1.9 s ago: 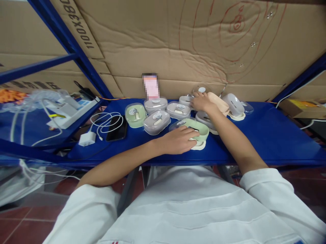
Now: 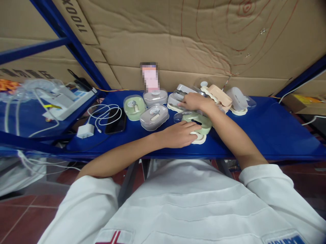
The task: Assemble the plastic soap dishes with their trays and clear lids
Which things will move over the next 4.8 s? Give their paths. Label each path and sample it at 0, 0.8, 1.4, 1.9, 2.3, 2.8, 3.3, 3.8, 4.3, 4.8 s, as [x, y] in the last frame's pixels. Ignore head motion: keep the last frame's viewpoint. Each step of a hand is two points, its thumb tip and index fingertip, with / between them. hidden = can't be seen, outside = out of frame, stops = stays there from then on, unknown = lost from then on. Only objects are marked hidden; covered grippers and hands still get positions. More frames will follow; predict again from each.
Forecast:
green slotted soap dish: [199, 122] [201, 125] [197, 127] [206, 125] stops
gray slotted soap dish: [154, 118] [154, 118] [155, 119] [164, 125] [166, 129] [166, 131] stops
gray slotted soap dish: [187, 91] [185, 100] [188, 101] stops
clear lid with sticker: [154, 113] [154, 113] [155, 113] [160, 114] stops
left hand: [192, 139]/[193, 139] [191, 135]/[192, 133] [164, 120]/[162, 106] [173, 115]/[174, 106] [166, 103]/[169, 100] [159, 106]/[157, 94] [161, 98]/[158, 93] [164, 78]/[146, 58] [161, 82]/[145, 65] [159, 80]/[145, 66]
right hand: [178, 105]/[184, 106] [189, 94]/[188, 95] [183, 119]/[181, 121] [173, 139]/[163, 130] [174, 136]/[166, 129] [172, 140]/[166, 131] [170, 140]/[166, 133] stops

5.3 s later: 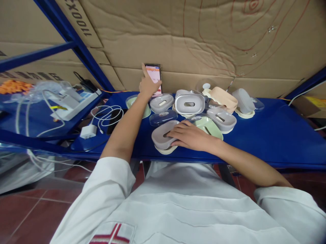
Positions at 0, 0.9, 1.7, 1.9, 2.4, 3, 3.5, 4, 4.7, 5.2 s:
gray slotted soap dish: [166, 135] [165, 134] [186, 76] stops
gray slotted soap dish: [161, 103] [161, 103] [161, 103] [160, 104] [161, 100] [162, 101] [162, 101] [162, 101] [163, 106] [192, 76]
cream oval tray: [167, 149] [167, 149] [167, 149] [167, 149] [172, 133] [165, 134] stops
left hand: [161, 82]/[147, 68] [152, 79]/[140, 68] [156, 110]/[160, 109] [163, 127]/[165, 121] [172, 136]/[173, 135] [153, 79]/[146, 69] [144, 71]/[146, 68] [144, 73]/[144, 69] [148, 112]/[149, 104] [149, 108]/[147, 103]
right hand: [170, 146]/[166, 137] [170, 139]/[167, 135] [171, 104]/[164, 107] [167, 106]/[160, 107] [162, 102]/[160, 102] [162, 84]/[158, 73] [159, 82]/[154, 71] [158, 85]/[155, 72] [170, 110]/[164, 108] [193, 84]/[187, 77]

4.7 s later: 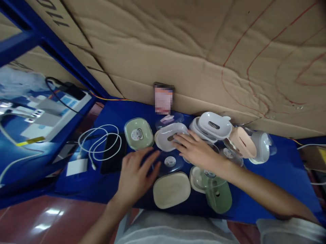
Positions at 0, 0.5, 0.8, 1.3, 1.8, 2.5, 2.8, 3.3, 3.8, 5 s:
green slotted soap dish: [139, 134] [139, 134] [139, 134] [139, 134] [139, 134] [145, 142] [192, 173] [193, 172] [190, 156] [167, 145]
gray slotted soap dish: [171, 137] [218, 124] [224, 125] [216, 127] stops
gray slotted soap dish: [200, 152] [200, 152] [200, 152] [200, 152] [200, 152] [200, 152] [200, 152] [200, 152] hidden [185, 141]
cream oval tray: hidden [169, 136] [171, 133] [176, 138] [219, 165] [238, 130] [246, 138] stops
clear lid with sticker: [138, 134] [138, 134] [138, 134] [138, 134] [138, 134] [139, 139] [188, 163] [149, 142] [141, 143] [141, 143]
left hand: [156, 159]/[157, 150] [156, 144]/[154, 136] [172, 143]/[170, 141] [173, 146]/[174, 146] [160, 143]/[153, 132] [147, 149]/[140, 139] [175, 167]/[178, 158] [155, 155]/[151, 144] [182, 174]/[170, 145] [161, 163]/[159, 149]
right hand: [180, 149]/[172, 143] [217, 139]/[213, 130] [222, 137]/[220, 128] [212, 145]/[208, 135] [231, 166]/[224, 160] [237, 141]/[242, 129] [204, 172]/[202, 173] [203, 167]/[200, 170] [201, 161]/[190, 153] [195, 154]/[186, 147]

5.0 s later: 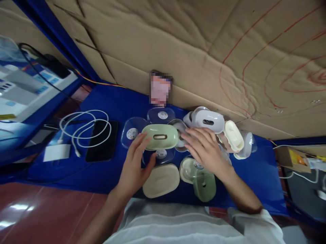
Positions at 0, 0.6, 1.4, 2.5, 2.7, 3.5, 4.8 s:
green slotted soap dish: [160, 137] [154, 124] [126, 107] stops
green slotted soap dish: [204, 184] [207, 176] [202, 166] [201, 177] [193, 178] [189, 180] [180, 175]
cream oval tray: [161, 181] [161, 181] [164, 170] [158, 174] [157, 176] [135, 174] [127, 174]
cream oval tray: [189, 170] [189, 170] [189, 170] [191, 182] [185, 183] hidden hidden
clear lid with sticker: [198, 165] [198, 165] [198, 165] [198, 165] [198, 165] [198, 165] [183, 167]
left hand: [153, 153]/[153, 139] [152, 139]/[152, 131] [168, 180]/[171, 170] [161, 187]/[171, 180] [168, 188]/[177, 182] [142, 189]/[152, 186] [169, 186]/[174, 176]
right hand: [187, 146]/[180, 139] [207, 192]/[204, 183] [205, 175]/[202, 165] [201, 188]/[201, 182] [191, 195]/[191, 185] [189, 197]/[186, 191] [190, 181]/[191, 168]

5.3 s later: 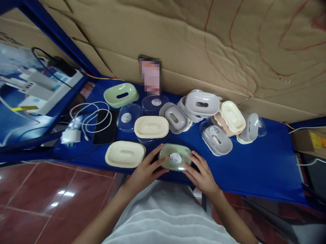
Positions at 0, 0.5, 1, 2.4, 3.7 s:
green slotted soap dish: [175, 158] [230, 174] [261, 164] stops
gray slotted soap dish: [174, 117] [174, 117] [174, 117] [181, 147] [182, 152]
cream oval tray: [125, 155] [125, 155] [126, 155] [171, 155] hidden
clear lid with sticker: [175, 157] [235, 176] [266, 164] stops
left hand: [166, 168]/[168, 158] [172, 167]/[178, 158] [128, 169]/[130, 165] [164, 159]/[169, 150] [174, 161]/[177, 157]
right hand: [185, 170]/[181, 164] [225, 183]/[243, 178] [249, 170]/[279, 171] [186, 167]/[184, 160] [212, 146]/[221, 138]

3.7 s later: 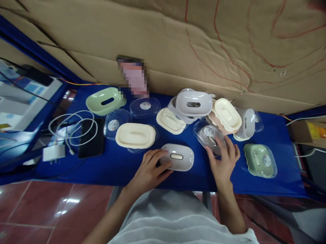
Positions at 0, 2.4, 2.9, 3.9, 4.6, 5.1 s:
gray slotted soap dish: [177, 157] [281, 153] stops
gray slotted soap dish: [212, 140] [212, 140] [192, 148] [168, 158] [172, 157] [173, 158]
cream oval tray: [135, 136] [135, 136] [135, 136] [135, 136] [152, 130] [150, 132]
clear lid with sticker: [138, 146] [138, 146] [138, 146] [138, 146] [147, 146] [172, 157]
clear lid with sticker: [208, 133] [286, 152] stops

